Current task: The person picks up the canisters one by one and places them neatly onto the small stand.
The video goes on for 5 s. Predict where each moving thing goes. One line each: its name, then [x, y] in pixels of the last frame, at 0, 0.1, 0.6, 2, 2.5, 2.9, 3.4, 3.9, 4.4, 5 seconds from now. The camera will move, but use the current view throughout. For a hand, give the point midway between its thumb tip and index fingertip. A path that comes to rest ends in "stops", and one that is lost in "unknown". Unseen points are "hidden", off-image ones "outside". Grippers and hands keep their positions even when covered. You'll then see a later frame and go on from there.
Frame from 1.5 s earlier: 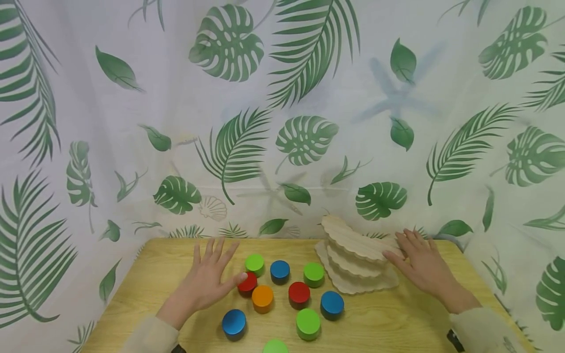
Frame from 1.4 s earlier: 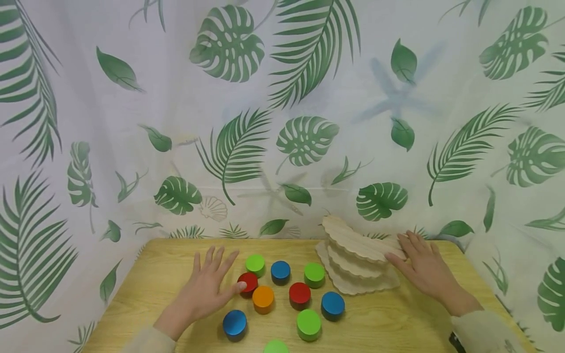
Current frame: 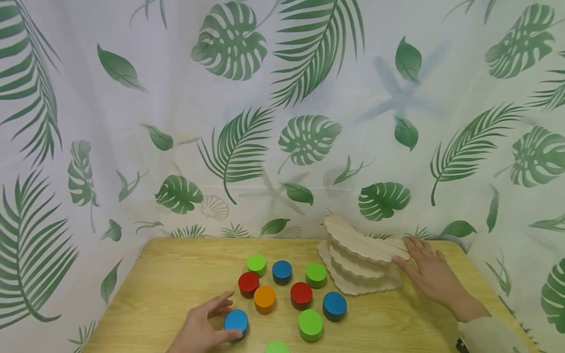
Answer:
blue round canister: [237, 324] [237, 324] [237, 324] [271, 277] [299, 259] [317, 248] [341, 241] [357, 237] [370, 242] [377, 240]
left hand: [252, 299] [253, 301] [254, 311] [286, 267] [310, 252] [328, 242] [349, 238] [364, 235] [376, 239] [381, 234]

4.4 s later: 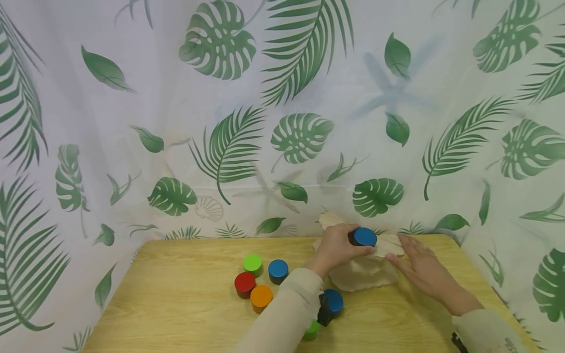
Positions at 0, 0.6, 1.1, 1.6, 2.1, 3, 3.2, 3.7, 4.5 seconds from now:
blue round canister: [365, 238] [371, 236] [376, 235] [378, 237] [379, 237] [387, 237] stops
left hand: [371, 235] [375, 230] [379, 236] [380, 234] [378, 230] [385, 232] [384, 231] [370, 229] [338, 239]

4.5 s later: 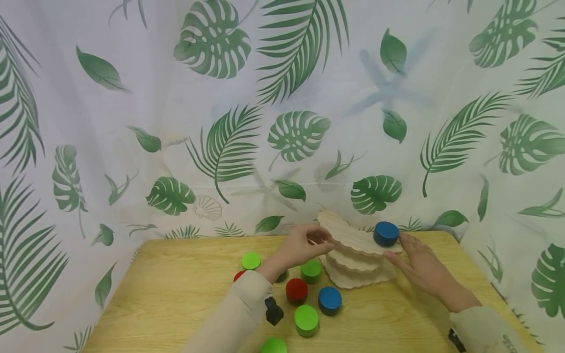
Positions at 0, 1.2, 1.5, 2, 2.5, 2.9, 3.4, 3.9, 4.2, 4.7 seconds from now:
left hand: [336, 236] [276, 261] [270, 271] [264, 281] [265, 284] [267, 284] [269, 285] stops

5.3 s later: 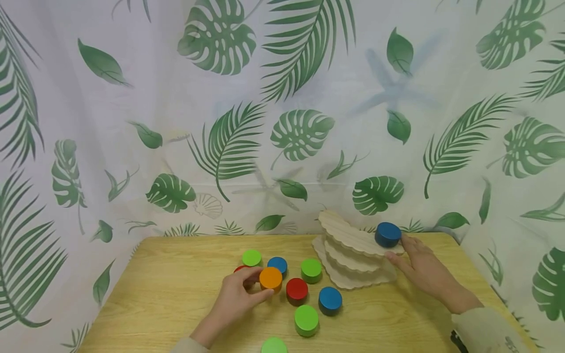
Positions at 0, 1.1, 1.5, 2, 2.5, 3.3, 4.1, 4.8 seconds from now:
orange round canister: [271, 279] [308, 249] [320, 245] [333, 242] [342, 239] [352, 235] [360, 232] [362, 231]
left hand: [281, 271] [316, 244] [328, 240] [338, 239] [347, 237] [357, 232] [364, 230] [363, 228]

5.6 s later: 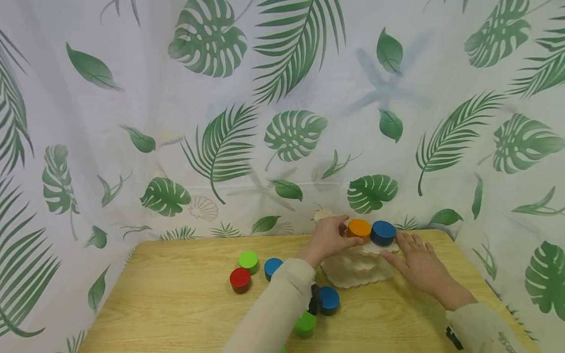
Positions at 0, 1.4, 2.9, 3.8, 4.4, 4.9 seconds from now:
left hand: [359, 224] [323, 243] [261, 260] [256, 263] stops

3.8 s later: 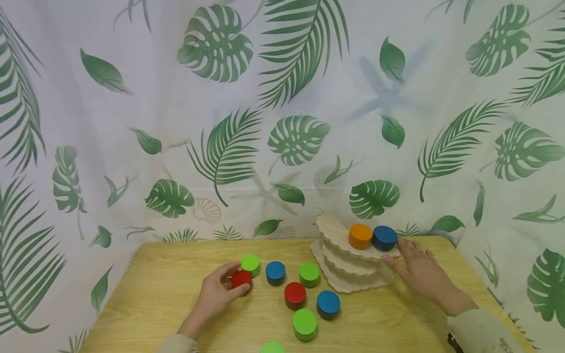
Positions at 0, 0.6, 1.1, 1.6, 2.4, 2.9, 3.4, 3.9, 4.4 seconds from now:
red round canister: [242, 280] [241, 281] [241, 281] [251, 271] [271, 258] [285, 250] [294, 242] [307, 234] [320, 230]
left hand: [257, 266] [257, 270] [257, 270] [265, 262] [284, 249] [297, 241] [305, 235] [316, 229] [328, 225]

